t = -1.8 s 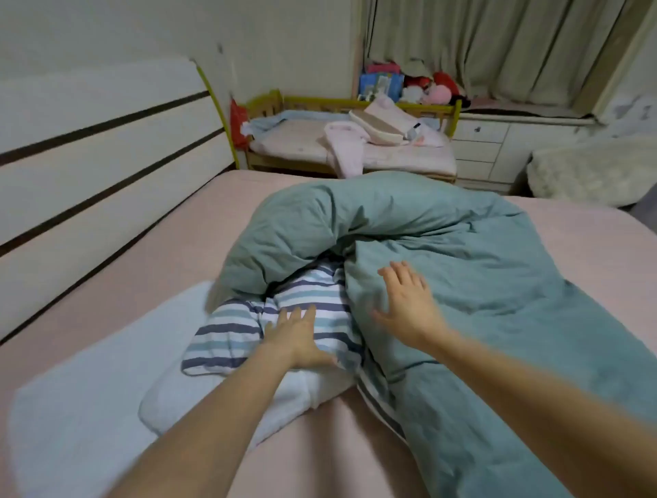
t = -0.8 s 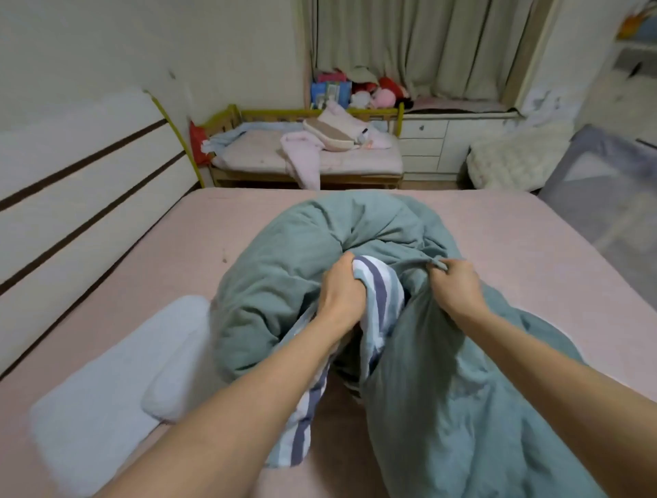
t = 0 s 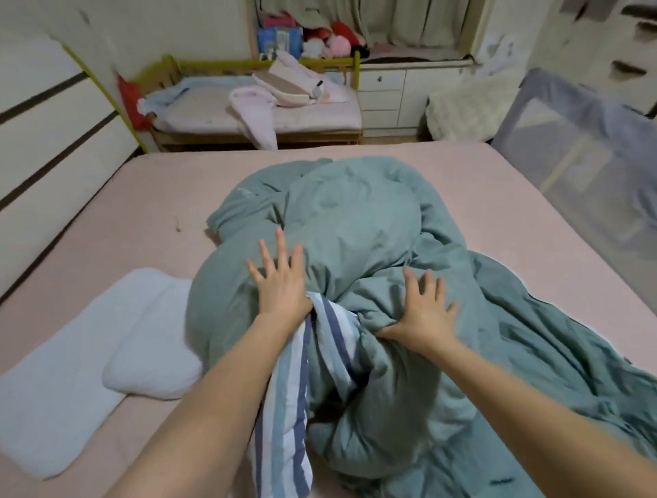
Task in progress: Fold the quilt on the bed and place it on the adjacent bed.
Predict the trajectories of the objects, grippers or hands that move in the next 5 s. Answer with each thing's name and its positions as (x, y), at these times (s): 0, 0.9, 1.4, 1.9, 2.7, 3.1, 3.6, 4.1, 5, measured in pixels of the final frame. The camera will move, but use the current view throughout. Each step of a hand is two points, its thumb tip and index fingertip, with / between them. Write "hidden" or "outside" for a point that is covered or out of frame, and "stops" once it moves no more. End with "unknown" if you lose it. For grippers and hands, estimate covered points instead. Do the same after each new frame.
green quilt with striped lining: (359, 308) (527, 413) outside outside outside (638, 430) (430, 312) (388, 279) (412, 304)
left hand: (298, 293)/(297, 246) (614, 357)/(622, 356) outside outside outside (553, 359)/(548, 367) (398, 282)/(395, 285) (326, 254)/(304, 229) (383, 280)/(371, 291)
right hand: (375, 329)/(409, 269) outside outside outside outside outside (439, 295)/(438, 292) (365, 309)/(369, 300) (389, 290)/(379, 234)

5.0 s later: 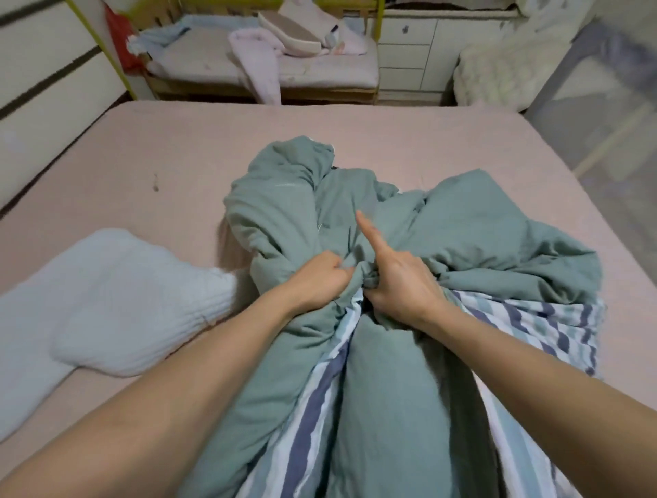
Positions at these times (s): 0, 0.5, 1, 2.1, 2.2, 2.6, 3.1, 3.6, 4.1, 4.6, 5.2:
green quilt with striped lining: (395, 303) (366, 365) (340, 319) (347, 334) (346, 344) (377, 379) (400, 409) (398, 399) (441, 473) hidden hidden
left hand: (361, 268)/(342, 281) (228, 297)/(235, 305) (225, 298)/(209, 300) (231, 262)/(214, 263) (229, 242)/(218, 225) (236, 360)/(269, 325) (324, 407)/(320, 383) (347, 448)/(320, 393) (394, 475)/(388, 448) unknown
right hand: (368, 281)/(360, 206) (328, 362)/(318, 346) (298, 346)/(288, 334) (304, 359)/(293, 343) (306, 358)/(297, 335) (343, 392)/(338, 356) (372, 418)/(333, 345) (368, 403)/(374, 387) (460, 481)/(476, 384) unknown

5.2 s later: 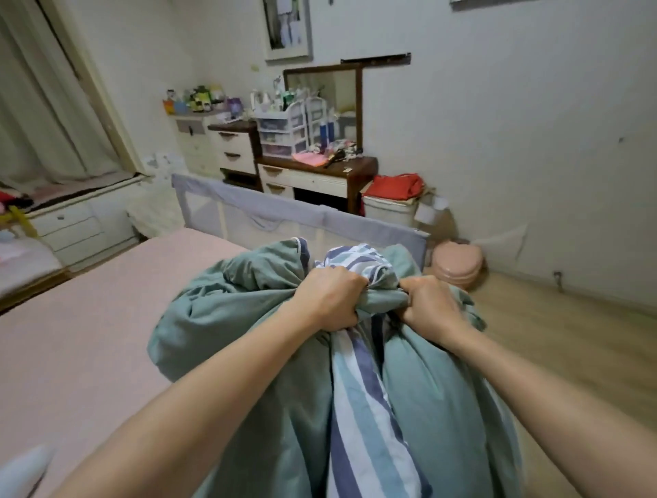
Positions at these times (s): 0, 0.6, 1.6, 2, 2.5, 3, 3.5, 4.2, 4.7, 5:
green quilt with striped lining: (344, 365) (594, 284) (479, 181) (431, 163) (362, 147) (296, 138) (246, 134) (192, 128) (139, 135) (105, 136)
left hand: (354, 307)/(358, 292) (587, 223)/(590, 215) (468, 148)/(465, 142) (418, 129)/(415, 126) (347, 117)/(344, 114) (285, 115)/(282, 112) (236, 116)/(233, 113) (177, 117)/(175, 112) (125, 121)/(120, 118) (90, 118)/(85, 116)
right hand: (404, 305)/(402, 302) (648, 226)/(636, 217) (481, 144)/(475, 141) (419, 128)/(413, 126) (352, 116)/(348, 114) (289, 115)/(286, 114) (242, 115)/(240, 116) (181, 112)/(177, 112) (128, 119)/(127, 120) (93, 121)/(89, 121)

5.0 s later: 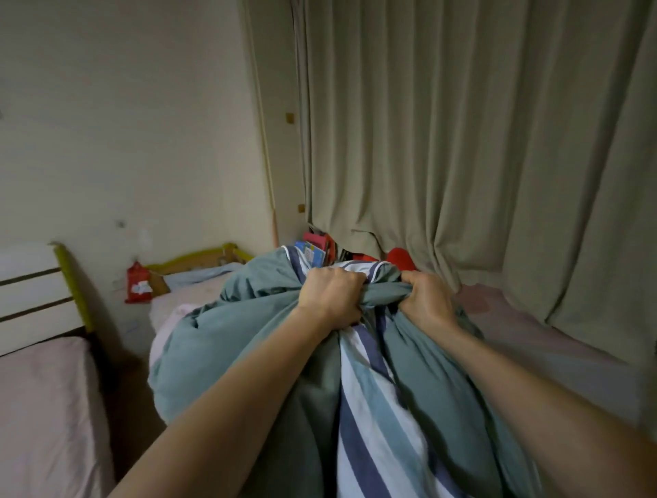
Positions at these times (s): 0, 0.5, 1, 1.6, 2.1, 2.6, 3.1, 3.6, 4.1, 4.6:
green quilt with striped lining: (344, 380) (358, 251) (419, 206) (496, 223) (493, 257) (489, 267) (488, 273) (488, 263) (493, 279) (481, 260)
left hand: (359, 297)/(360, 280) (374, 212)/(376, 202) (438, 167)/(443, 158) (511, 186)/(514, 179) (473, 245)/(472, 244) (481, 276)/(467, 255) (482, 274)/(470, 255) (476, 262)/(467, 252) (476, 278)/(470, 272) (443, 254)/(439, 255)
right hand: (400, 295)/(392, 288) (403, 211)/(400, 208) (465, 165)/(467, 163) (535, 181)/(535, 183) (492, 245)/(492, 245) (478, 259)/(489, 254) (514, 272)/(516, 276) (478, 260)/(483, 251) (481, 278)/(486, 277) (456, 247)/(458, 252)

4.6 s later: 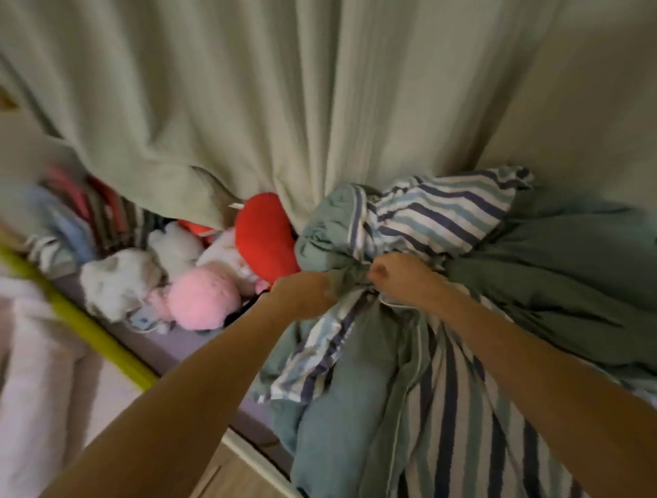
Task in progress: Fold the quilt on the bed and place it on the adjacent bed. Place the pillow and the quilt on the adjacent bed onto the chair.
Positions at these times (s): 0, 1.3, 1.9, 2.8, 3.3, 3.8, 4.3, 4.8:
pink contoured pillow: hidden outside outside outside outside outside outside (517, 176)
left hand: (338, 294)/(330, 282) outside outside outside outside outside unknown
right hand: (372, 269)/(376, 280) outside outside outside/(6, 404) outside outside unknown

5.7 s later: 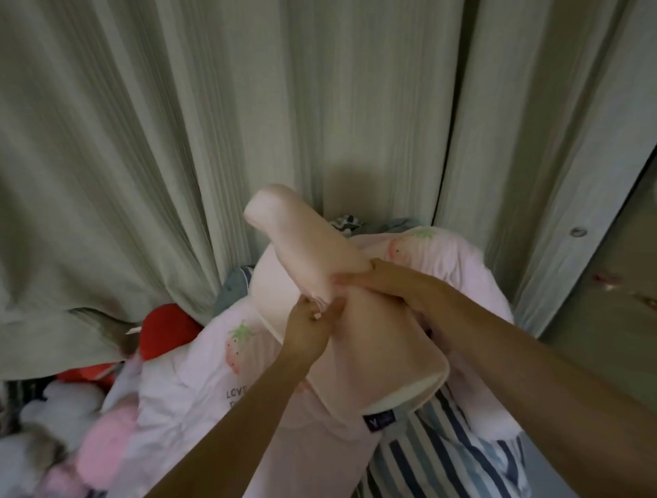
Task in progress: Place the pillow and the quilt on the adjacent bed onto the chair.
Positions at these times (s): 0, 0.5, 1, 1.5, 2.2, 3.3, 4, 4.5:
pink contoured pillow: (344, 308) (304, 344) (258, 332) (200, 318) outside outside hidden hidden
pink strawberry-print quilt: (308, 421) (308, 421) (308, 421) (308, 421) (308, 421) (308, 421) (308, 421) (293, 351)
left hand: (341, 299)/(336, 301) (263, 284)/(265, 293) unknown
right hand: (328, 274)/(355, 263) (312, 281)/(322, 263) unknown

